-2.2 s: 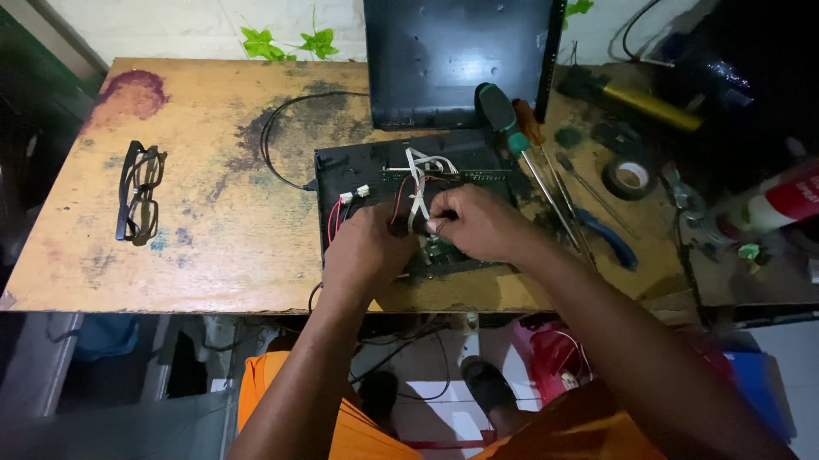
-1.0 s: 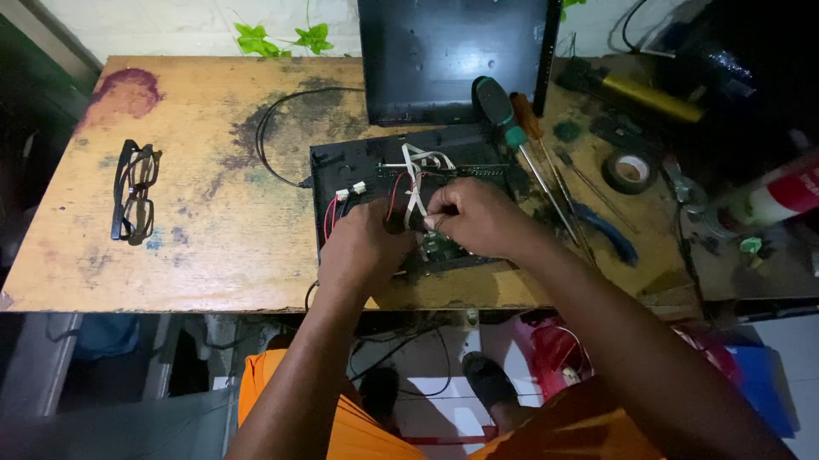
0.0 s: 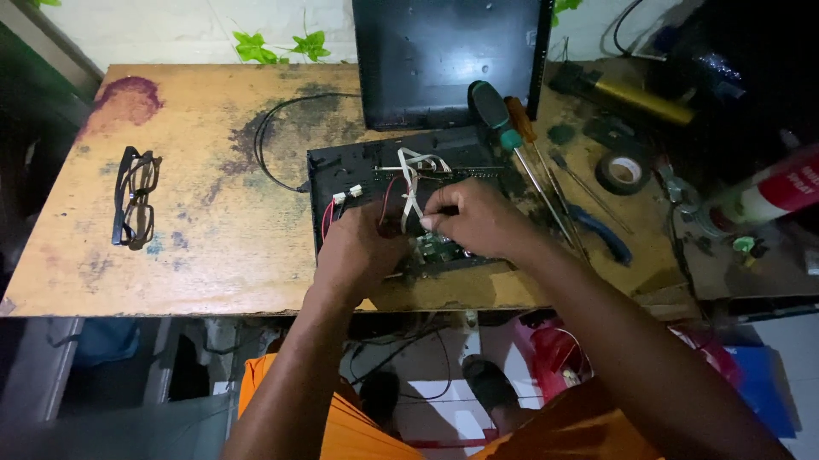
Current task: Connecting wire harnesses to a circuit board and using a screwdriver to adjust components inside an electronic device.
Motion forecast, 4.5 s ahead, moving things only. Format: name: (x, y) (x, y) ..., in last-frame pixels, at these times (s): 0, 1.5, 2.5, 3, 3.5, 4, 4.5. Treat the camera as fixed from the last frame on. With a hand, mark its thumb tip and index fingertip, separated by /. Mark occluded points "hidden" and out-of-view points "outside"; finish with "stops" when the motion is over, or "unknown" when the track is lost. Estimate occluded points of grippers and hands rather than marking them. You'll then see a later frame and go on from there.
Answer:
narrow circuit board strip: (438, 171) (438, 171) (426, 177) (433, 147) (423, 183) (424, 174) (424, 170)
red and black wire harness: (388, 194) (411, 204) stops
left hand: (413, 240)/(404, 227) (410, 281)/(378, 195) (410, 279)/(380, 196) (405, 280)/(378, 198) (405, 281)/(402, 208) (404, 284)/(391, 206) (402, 285)/(388, 206)
right hand: (431, 226)/(424, 226) (457, 177)/(452, 172) (438, 187)/(442, 178) (449, 165)/(449, 155) (441, 188)/(431, 142) (437, 184)/(439, 155) (433, 224)/(430, 217)

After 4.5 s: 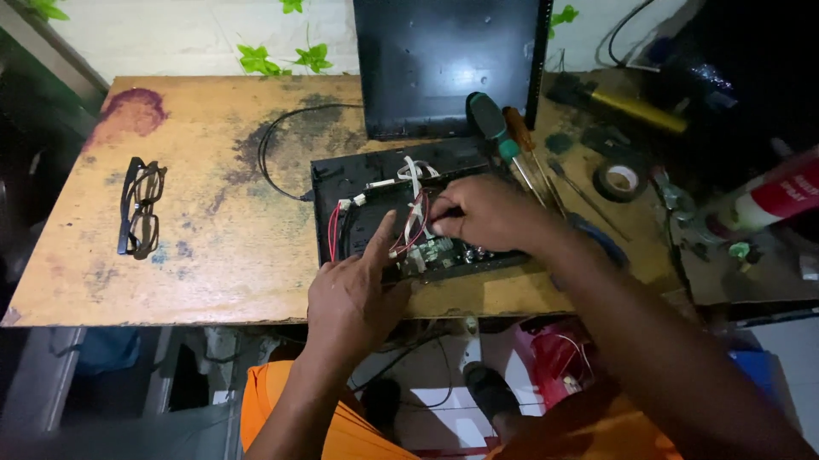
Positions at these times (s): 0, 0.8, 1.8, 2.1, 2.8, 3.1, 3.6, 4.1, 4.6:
left hand: (405, 291)/(390, 213) (405, 286)/(390, 210) (414, 292)/(397, 249) (406, 294)/(399, 261) (411, 294)/(394, 268) (404, 292)/(397, 265) (410, 293)/(403, 263) stops
right hand: (435, 231)/(432, 224) (429, 230)/(424, 224) (427, 228)/(426, 226) (428, 229)/(425, 227) (457, 209)/(447, 208) (441, 216)/(435, 212) (434, 226)/(428, 229) stops

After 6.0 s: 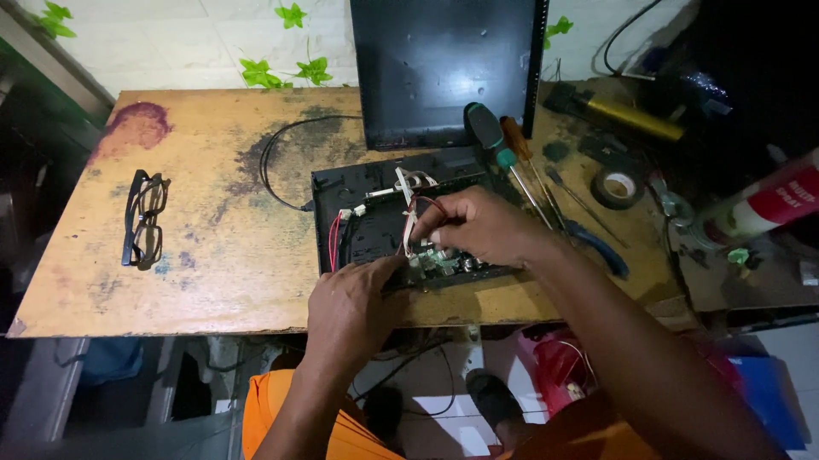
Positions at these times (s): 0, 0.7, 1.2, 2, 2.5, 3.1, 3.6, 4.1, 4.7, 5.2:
red and black wire harness: (433, 201) (432, 198) (436, 200) (417, 207) (413, 215) (409, 220) (416, 214) (412, 221) (393, 220) (389, 220)
right hand: (432, 238)/(416, 234) (430, 235)/(423, 231) (438, 243)/(427, 238) (433, 247)/(424, 241) (426, 248)/(424, 244) (427, 254)/(430, 246) (437, 253)/(433, 252) (434, 249)/(429, 249) (432, 252)/(435, 253) (427, 249)/(436, 250)

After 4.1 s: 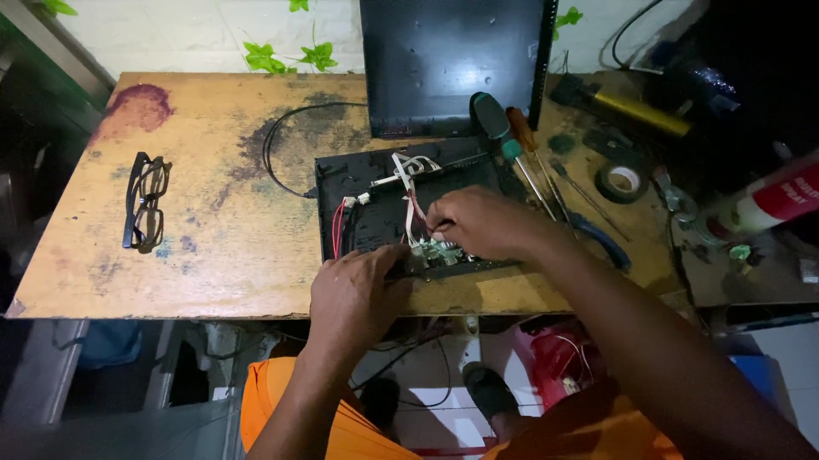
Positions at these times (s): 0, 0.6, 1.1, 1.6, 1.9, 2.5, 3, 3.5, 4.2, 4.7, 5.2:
red and black wire harness: (417, 207) (398, 206) (394, 206) (396, 205) (397, 204) (396, 206) (404, 203) (413, 201) (403, 197) (404, 201) (410, 203)
left hand: (411, 286)/(404, 257) (407, 288)/(402, 258) (404, 287)/(404, 257) (405, 290)/(405, 259) (408, 292)/(404, 257) (408, 291)/(406, 256) (412, 246)/(409, 234) (422, 238)/(420, 238) (426, 235)/(429, 238) (426, 234)/(419, 243) (429, 236)/(420, 244)
right hand: (438, 237)/(432, 238) (436, 241)/(438, 241) (431, 237)/(439, 238) (435, 237)/(433, 235) (436, 235)/(427, 231) (430, 236)/(433, 232) (438, 235)/(429, 231) (451, 230)/(433, 224) (512, 216)/(507, 204) (454, 236)/(446, 232) (447, 233)/(437, 227)

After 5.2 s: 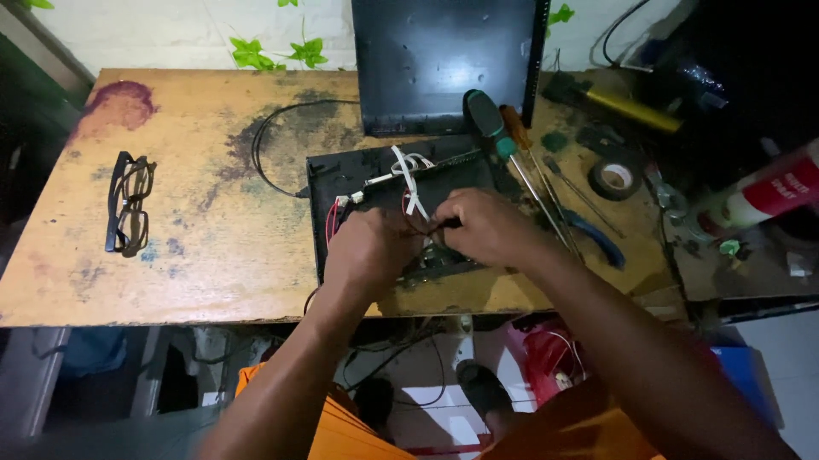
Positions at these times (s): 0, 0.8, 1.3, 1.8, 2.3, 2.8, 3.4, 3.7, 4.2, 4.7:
left hand: (424, 235)/(415, 243) (413, 244)/(413, 235) (323, 233)/(314, 226) (321, 233)/(316, 230) (328, 238)/(322, 231) (326, 237)/(320, 232) (321, 244)/(322, 232) stops
right hand: (442, 232)/(432, 227) (437, 231)/(427, 230) (432, 240)/(429, 235) (432, 237)/(431, 232) (432, 241)/(428, 239) (434, 245)/(430, 237) (429, 240)/(426, 239) (430, 244)/(427, 243) (438, 238)/(440, 241) (431, 233)/(428, 238)

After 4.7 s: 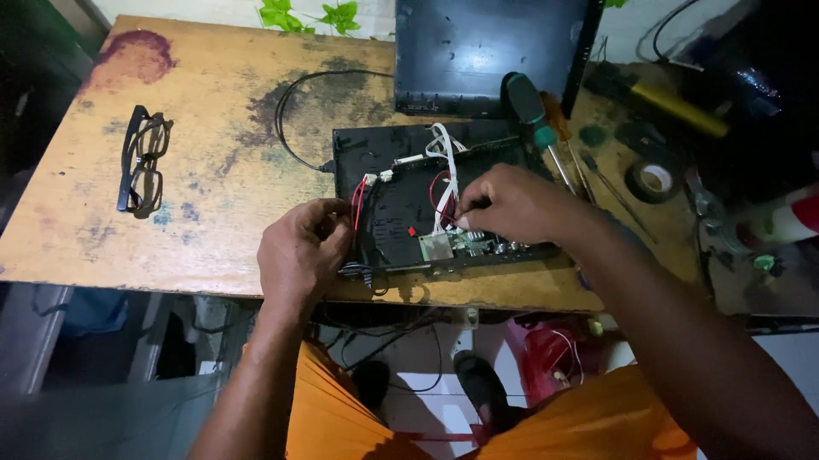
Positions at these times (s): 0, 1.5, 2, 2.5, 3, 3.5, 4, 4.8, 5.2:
red and black wire harness: (433, 187) (444, 188) (440, 175) (438, 172) (441, 173) (442, 175) (431, 175) (424, 175) (416, 177)
right hand: (463, 220)/(459, 225) (457, 226)/(452, 213) (460, 210)/(459, 208) (466, 205)/(464, 201) (467, 212)/(461, 203) (466, 216)/(457, 207) (464, 212)/(456, 212) (465, 220)/(458, 208) (459, 223)/(452, 212)

